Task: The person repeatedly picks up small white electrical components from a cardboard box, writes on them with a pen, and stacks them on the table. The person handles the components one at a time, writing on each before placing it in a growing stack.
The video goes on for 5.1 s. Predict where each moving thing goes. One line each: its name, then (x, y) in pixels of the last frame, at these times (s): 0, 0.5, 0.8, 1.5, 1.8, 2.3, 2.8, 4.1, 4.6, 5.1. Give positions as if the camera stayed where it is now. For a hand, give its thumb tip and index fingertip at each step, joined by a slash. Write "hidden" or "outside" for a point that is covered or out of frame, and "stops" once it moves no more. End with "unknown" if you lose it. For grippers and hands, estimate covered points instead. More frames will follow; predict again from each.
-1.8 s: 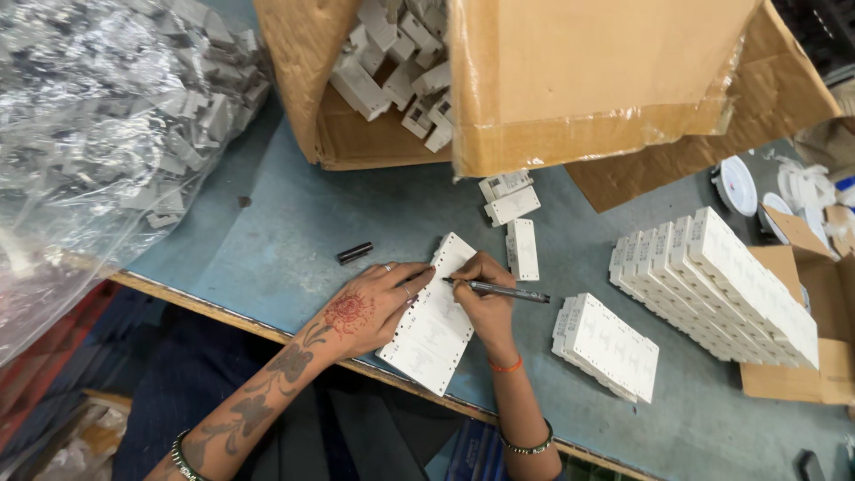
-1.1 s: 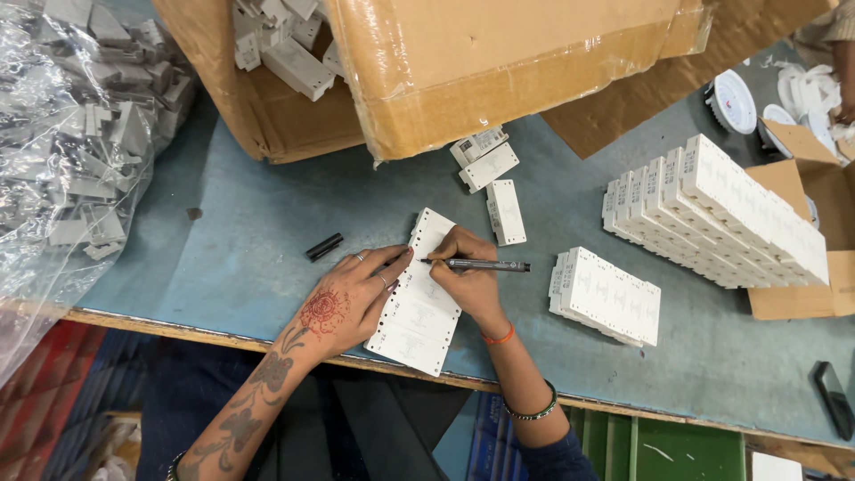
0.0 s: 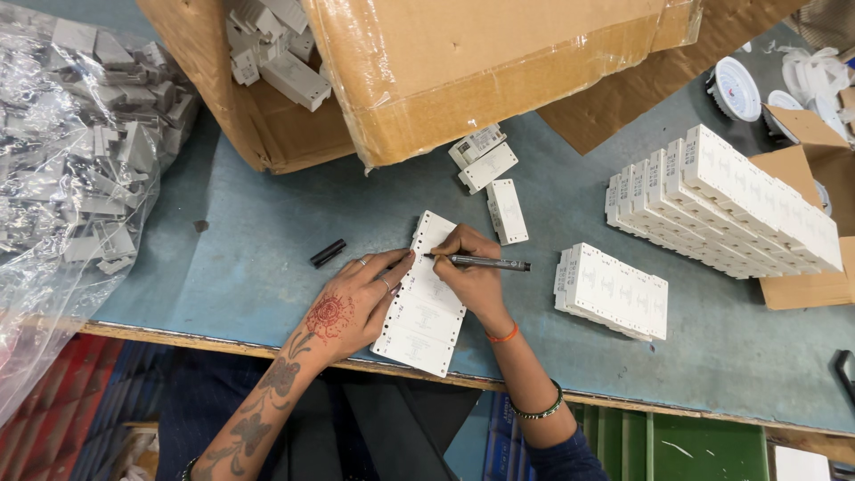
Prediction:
black marker pen: (478, 261) (479, 261) (480, 261) (488, 232) (484, 235) (485, 235) (487, 234) (507, 237) (487, 264) (509, 308)
row of white components: (426, 298) (426, 298) (426, 298) (426, 298) (426, 298) (426, 298) (426, 298) (426, 298) (429, 300) (429, 318)
left hand: (388, 293)/(411, 255) (389, 295)/(411, 258) (391, 294)/(411, 257) (412, 260)/(423, 229) (412, 257)/(424, 227) (412, 258)/(422, 228) (412, 258)/(424, 228) (413, 267)/(420, 223) (398, 420)/(398, 379) (405, 403)/(387, 358)
right hand: (439, 256)/(437, 256) (440, 256)/(438, 253) (441, 256)/(441, 256) (447, 233)/(449, 234) (442, 234)/(445, 234) (445, 234)/(447, 234) (447, 230)/(450, 232) (469, 223)/(468, 224) (478, 250)/(463, 220) (502, 295)/(495, 264)

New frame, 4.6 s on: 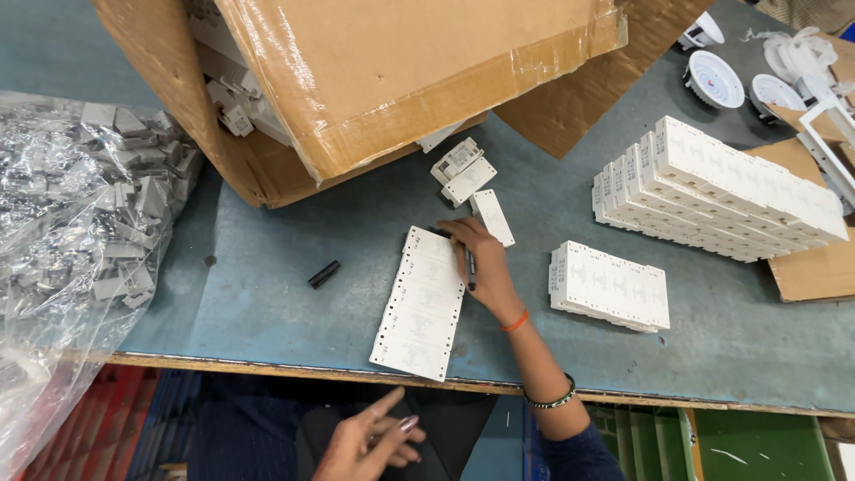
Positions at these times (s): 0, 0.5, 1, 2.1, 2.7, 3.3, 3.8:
black marker pen: (469, 265) (494, 304) (620, 331) (684, 345) (577, 365) (515, 347) (523, 345)
row of white components: (419, 305) (424, 324) (531, 303) (633, 285) stops
small white component: (493, 216) (493, 216) (493, 216) (498, 239) (482, 264) (461, 300) (461, 300)
left hand: (403, 427)/(402, 389) (408, 409)/(389, 367) (496, 381)/(474, 323) (475, 236)/(507, 215) (455, 270)/(478, 254) (470, 217)/(462, 182) (485, 194)/(487, 154)
right hand: (459, 252)/(441, 226) (487, 292)/(476, 263) (626, 302)/(628, 271) (700, 311)/(694, 291) (578, 316)/(571, 296) (509, 323)/(504, 298) (522, 309)/(515, 295)

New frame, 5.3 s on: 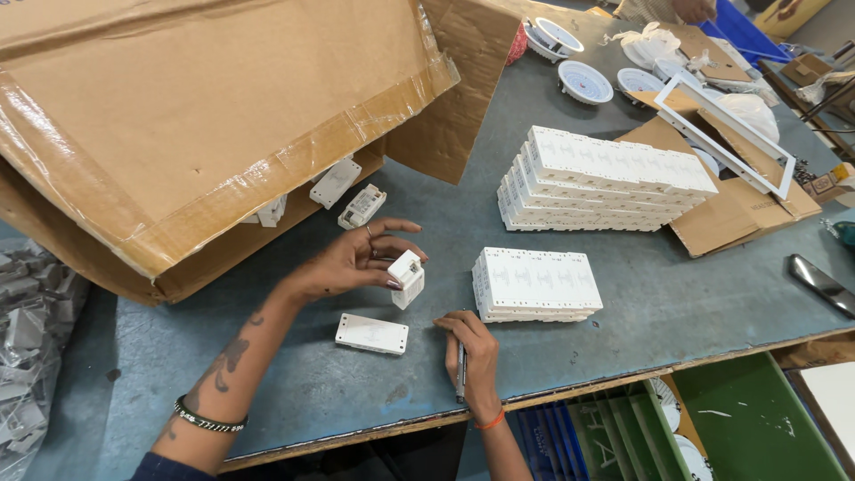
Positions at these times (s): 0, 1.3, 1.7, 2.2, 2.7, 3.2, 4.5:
black marker pen: (461, 365) (463, 364) (470, 360) (462, 348) (419, 308) (422, 347) (449, 356)
small white component: (371, 334) (371, 334) (371, 334) (371, 334) (372, 351) (355, 373) (355, 373)
small white component: (406, 278) (392, 314) (392, 314) (392, 314) (379, 322) (359, 346) (359, 346)
small white component: (362, 206) (378, 196) (422, 226) (400, 291) (380, 295) (363, 318) (363, 318)
small white component: (335, 182) (335, 182) (335, 182) (335, 182) (335, 182) (335, 182) (365, 236)
left hand: (398, 289)/(420, 231) (388, 205)/(375, 165) (422, 230)/(420, 174) (376, 285)/(382, 262) (348, 286)/(355, 262) (340, 278)/(324, 250) (375, 252)/(359, 213)
right hand: (451, 330)/(440, 321) (454, 328)/(442, 319) (459, 327)/(447, 317) (458, 309)/(442, 290) (399, 280)/(387, 272) (407, 304)/(395, 290) (436, 317)/(423, 309)

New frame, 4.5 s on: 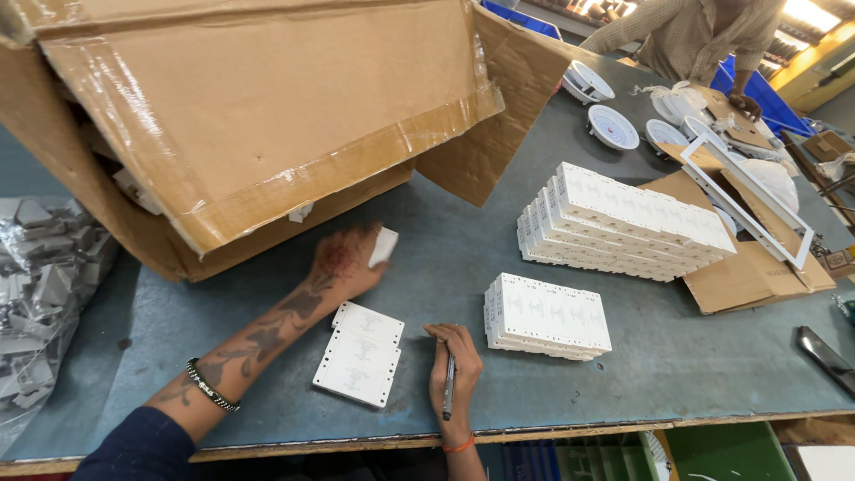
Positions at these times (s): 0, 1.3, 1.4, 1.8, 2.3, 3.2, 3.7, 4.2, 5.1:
black marker pen: (449, 379) (451, 377) (451, 377) (453, 375) (450, 379) (451, 376) (464, 347) (428, 297) (445, 359)
small white component: (351, 381) (351, 381) (351, 381) (351, 381) (351, 381) (351, 381) (351, 381) (355, 387) (345, 407)
small white component: (359, 354) (359, 354) (359, 354) (359, 354) (359, 354) (359, 354) (359, 354) (363, 358) (353, 378)
small white component: (369, 326) (369, 326) (369, 326) (369, 326) (369, 326) (369, 326) (369, 326) (370, 330) (360, 350)
small white component: (382, 247) (381, 307) (377, 304) (377, 304) (377, 304) (377, 304) (377, 304) (376, 304) (366, 322)
small white component: hidden hidden hidden hidden hidden (388, 281) (386, 281) (384, 278) (375, 295)
left hand: (389, 264)/(379, 223) (385, 308)/(389, 287) (380, 291)/(379, 269) (332, 167)/(315, 130) (319, 163)/(302, 129) (372, 269)/(376, 253) (368, 232)/(387, 225) (349, 246)/(369, 227) (301, 296)/(340, 267)
right hand: (441, 338)/(429, 328) (441, 337)/(427, 327) (441, 338)/(427, 326) (442, 335)/(428, 326) (442, 338)/(428, 327) (440, 336)/(426, 326) (453, 311)/(444, 298) (418, 268)/(412, 257) (436, 314)/(430, 301)

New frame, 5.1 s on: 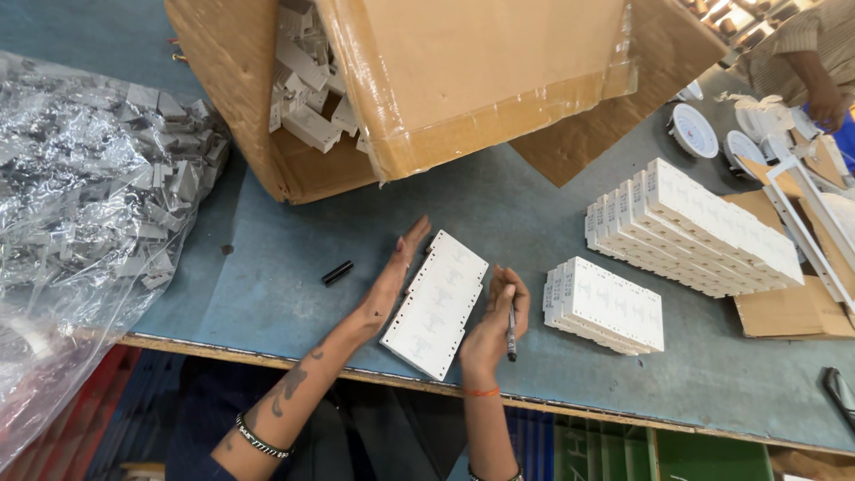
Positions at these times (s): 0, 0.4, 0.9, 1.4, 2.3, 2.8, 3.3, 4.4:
black marker pen: (512, 329) (503, 323) (519, 281) (514, 271) (510, 290) (517, 284) (532, 348) (464, 344)
left hand: (400, 242)/(427, 221) (413, 256)/(429, 227) (419, 238)/(421, 207) (442, 251)/(435, 216) (415, 364)/(404, 260) (440, 259)/(430, 220) (398, 368)/(409, 277) (400, 355)/(418, 308)
right hand: (512, 285)/(505, 272) (504, 282)/(496, 267) (512, 246)/(505, 235) (502, 237)/(492, 229) (501, 247)/(497, 233) (503, 246)/(495, 233) (525, 306)/(483, 308) (419, 342)/(421, 339)

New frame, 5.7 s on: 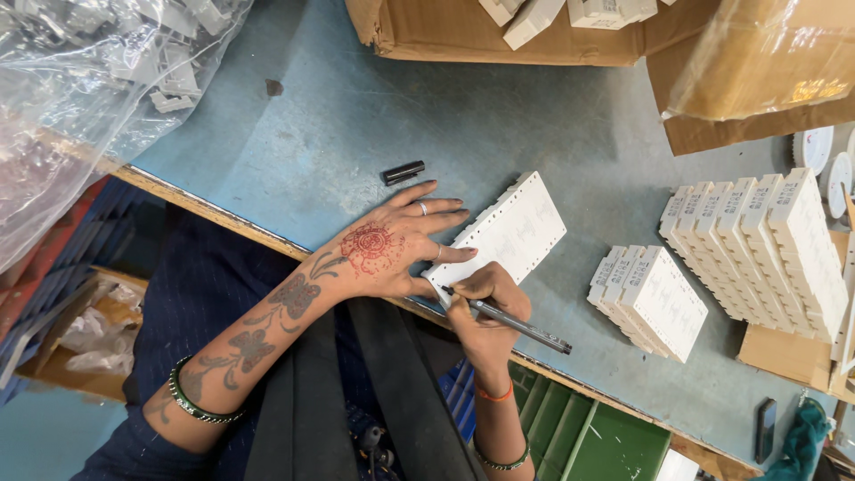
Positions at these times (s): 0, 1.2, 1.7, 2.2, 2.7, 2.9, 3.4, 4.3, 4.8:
black marker pen: (510, 322) (512, 319) (512, 319) (535, 289) (530, 295) (528, 294) (531, 293) (532, 292) (561, 275)
left hand: (438, 304)/(475, 259) (434, 305)/(474, 260) (432, 305)/(474, 260) (433, 302)/(474, 237) (434, 302)/(473, 239) (435, 301)/(472, 240) (435, 303)/(471, 242) (434, 303)/(470, 242) (458, 308)/(484, 224)
right hand: (458, 295)/(464, 294) (463, 293)/(467, 293) (464, 290)/(470, 291) (489, 267)/(496, 273) (481, 270)/(486, 272) (481, 269)/(487, 271) (484, 265)/(490, 272) (485, 263)/(492, 270) (517, 252)/(518, 253)

